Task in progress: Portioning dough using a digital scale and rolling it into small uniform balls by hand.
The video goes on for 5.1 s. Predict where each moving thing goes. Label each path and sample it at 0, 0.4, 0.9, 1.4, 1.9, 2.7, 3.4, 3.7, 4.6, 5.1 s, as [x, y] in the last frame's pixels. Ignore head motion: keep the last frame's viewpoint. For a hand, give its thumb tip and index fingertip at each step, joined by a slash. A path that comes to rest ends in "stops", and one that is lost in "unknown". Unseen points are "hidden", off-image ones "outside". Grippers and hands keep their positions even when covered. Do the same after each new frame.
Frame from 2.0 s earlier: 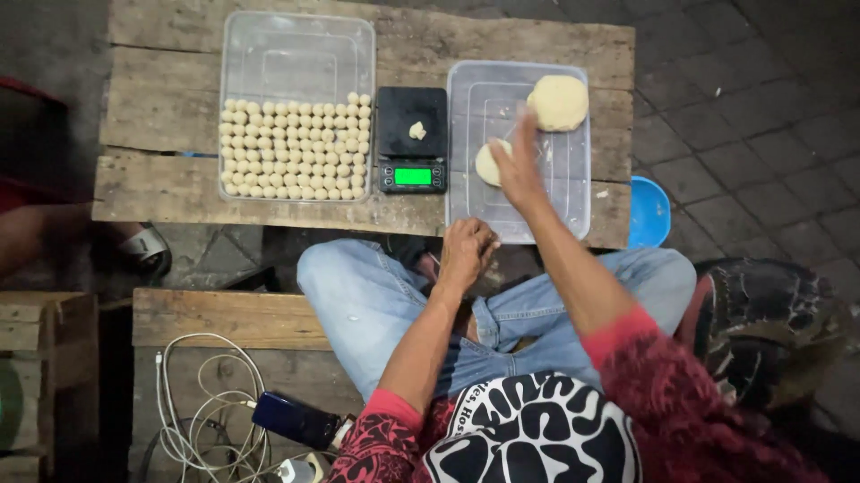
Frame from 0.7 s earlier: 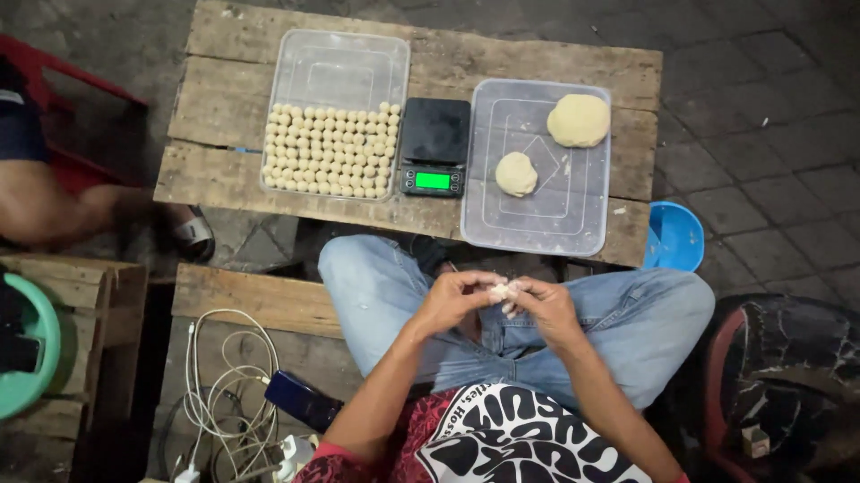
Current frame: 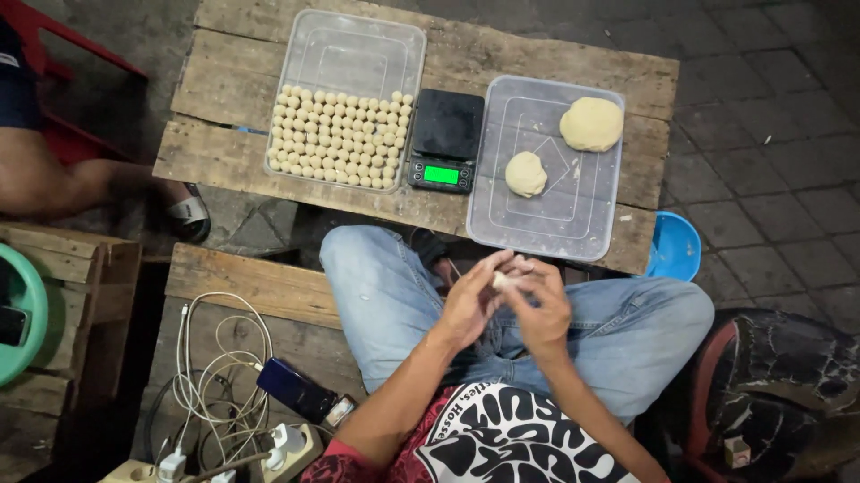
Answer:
small dough piece: [501, 280] hidden hidden hidden hidden [524, 289] [403, 166] [386, 103] [396, 100] [396, 100]
left hand: [496, 260]/[512, 251] [525, 280]/[538, 276] [513, 310]/[514, 286] [512, 283]/[539, 273] [496, 276]/[524, 272] [515, 261]/[528, 262] [409, 173]/[398, 157] [388, 112]/[387, 96] [432, 152]/[434, 134] [528, 266]/[528, 242]
right hand: [500, 286]/[504, 281] [506, 273]/[512, 230] [510, 287]/[522, 227] [503, 297]/[510, 242] [489, 303]/[487, 239] [527, 257]/[555, 211] [526, 253]/[554, 228] [529, 250]/[557, 225] [539, 244]/[560, 221] [529, 207]/[551, 194]

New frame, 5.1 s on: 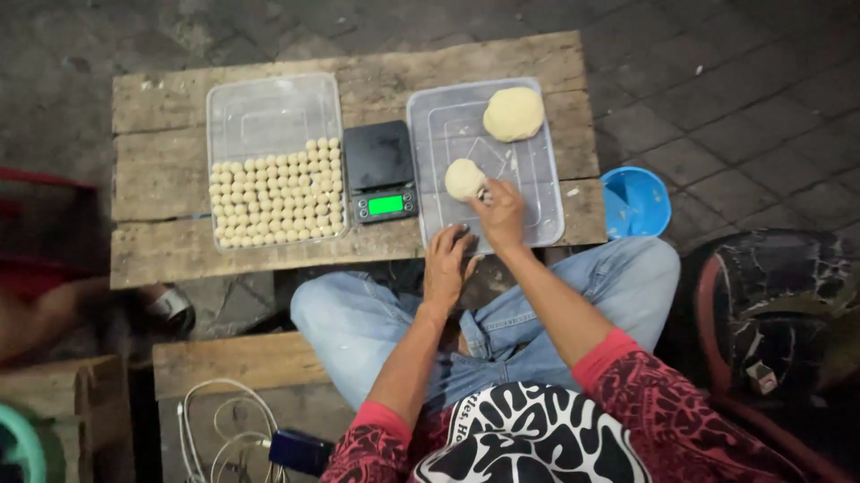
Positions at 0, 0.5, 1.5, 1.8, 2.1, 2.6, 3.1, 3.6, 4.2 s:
small dough piece: hidden hidden [473, 232] [477, 251] [484, 235] [463, 245] [373, 150] [365, 152] [365, 152]
medium dough lump: [465, 180] [460, 183] [452, 191] stops
left hand: [481, 258]/[473, 235] [477, 257]/[465, 229] [470, 250]/[466, 221] [469, 248]/[466, 220] [467, 252]/[451, 215] [461, 247]/[457, 237] [366, 156]/[365, 148] [440, 241]/[436, 230] [444, 249]/[450, 251]
right hand: [465, 202]/[481, 183] [468, 209]/[468, 202] [465, 244]/[473, 233] [483, 259]/[483, 249] [489, 239]/[487, 232] [479, 247]/[478, 253] [500, 259]/[495, 259] [470, 238]/[484, 227] [463, 241]/[471, 236]

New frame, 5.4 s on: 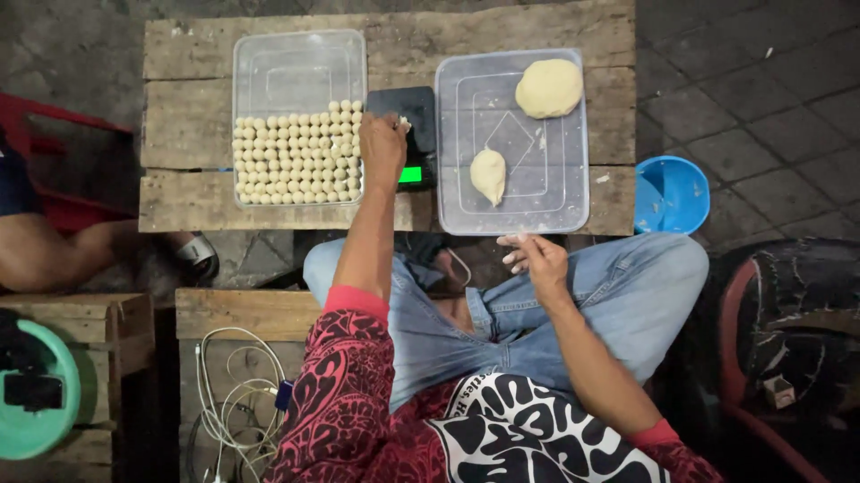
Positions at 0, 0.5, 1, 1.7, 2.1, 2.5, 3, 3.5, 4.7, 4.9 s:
small dough piece: [404, 123] [469, 193] [566, 228] [493, 115] [449, 121] [451, 116] [451, 115] [459, 108] [457, 113] hidden
left hand: [407, 128]/[397, 118] [473, 197]/[465, 185] [561, 238]/[556, 213] [476, 134]/[472, 120] [445, 137]/[438, 125] [442, 141]/[442, 136] [446, 149]/[446, 142] [461, 149]/[453, 135] [473, 163]/[475, 168] [449, 147]/[470, 134]
right hand: [520, 236]/[509, 240] [513, 235]/[519, 216] [583, 202]/[579, 193] [486, 112]/[504, 94] [458, 131]/[465, 137] [456, 150]/[459, 140] [459, 157]/[460, 160] [477, 156]/[481, 154] [490, 116]/[477, 105] [462, 151]/[457, 100]

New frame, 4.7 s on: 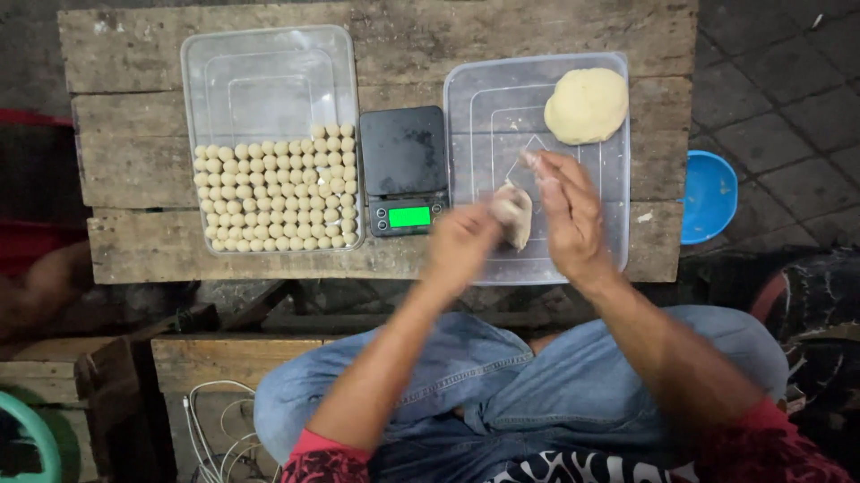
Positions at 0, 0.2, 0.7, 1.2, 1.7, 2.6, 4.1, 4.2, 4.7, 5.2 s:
small dough piece: [504, 209] hidden hidden hidden [486, 211] [499, 202] [297, 147] stops
left hand: [512, 220]/[514, 223] [484, 211]/[510, 188] [540, 271]/[544, 235] [489, 208]/[506, 192] [460, 191]/[501, 164] [497, 192]/[502, 179] [697, 341]/[759, 324] [722, 359]/[786, 346] [708, 361]/[729, 345] [493, 255]/[491, 255]
right hand: [543, 186]/[523, 161] [509, 258]/[501, 180] [518, 256]/[512, 188] [483, 282]/[476, 213] [513, 194]/[528, 155] [494, 216]/[501, 183] [521, 203]/[531, 193] [522, 202]/[531, 192] [525, 201]/[534, 181] [511, 213]/[518, 186]

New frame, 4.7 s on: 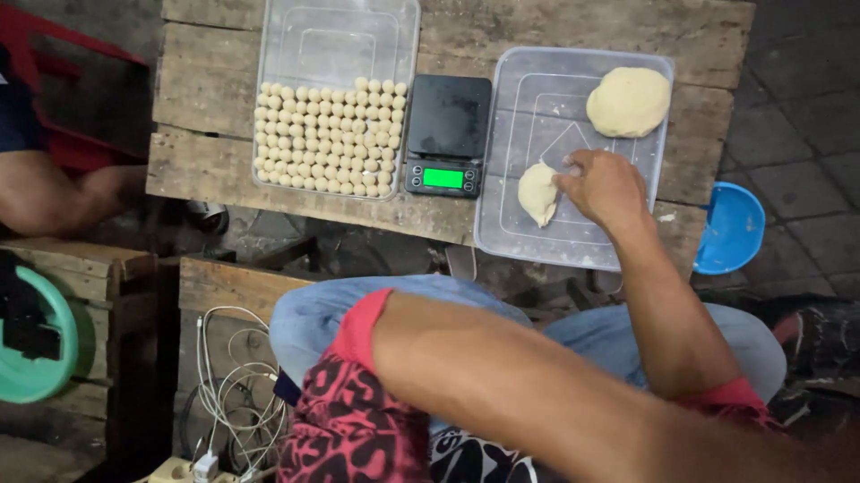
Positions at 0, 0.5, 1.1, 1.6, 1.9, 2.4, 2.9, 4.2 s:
small dough piece: hidden hidden hidden hidden hidden hidden [546, 176] [467, 116]
medium dough lump: [537, 192] [540, 192] [529, 190] [526, 186] [531, 155] [530, 137] [523, 139] [523, 149]
left hand: [727, 301]/[748, 295] [520, 231]/[517, 231] [526, 240]/[524, 238] [528, 240]/[525, 240] [525, 238]/[522, 240] [533, 197]/[523, 191] [534, 173]/[546, 161] [467, 124]/[458, 117]
right hand: [559, 183]/[570, 168] [544, 193]/[555, 169] [556, 195]/[562, 176] [566, 185]/[571, 168] [571, 162]/[582, 146] [553, 171]/[566, 151] [549, 175]/[557, 165] [603, 135]/[608, 119]

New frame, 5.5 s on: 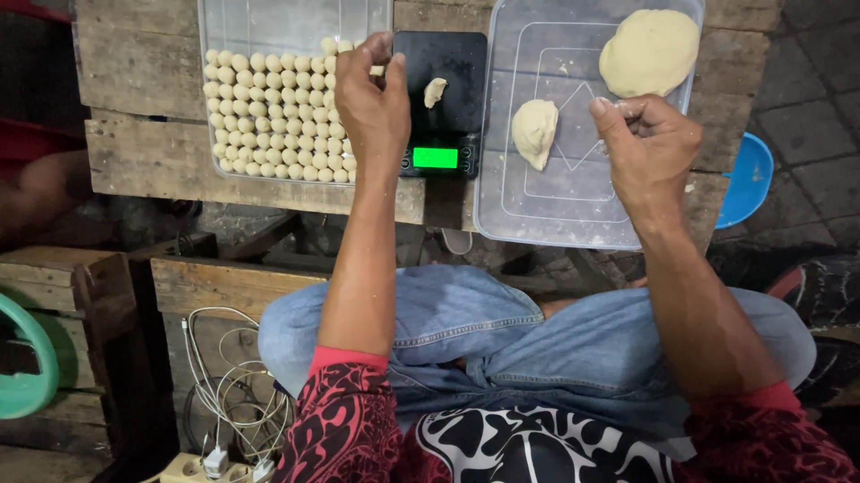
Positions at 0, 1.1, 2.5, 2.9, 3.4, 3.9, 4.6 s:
small dough piece: [434, 91] [434, 91] [541, 123] [550, 116] [551, 117] [552, 134] [552, 126]
left hand: [398, 62]/[391, 38] [419, 87]/[418, 69] [538, 125]/[536, 111] [547, 126]/[546, 119] [551, 123]/[547, 101] [543, 118]/[545, 131] [541, 120]/[544, 117]
right hand: [600, 108]/[608, 118] [589, 113]/[595, 125] [552, 139]/[567, 105] [558, 125]/[571, 116] [556, 127]/[574, 104] [554, 135]/[573, 123] [560, 135]/[570, 122]

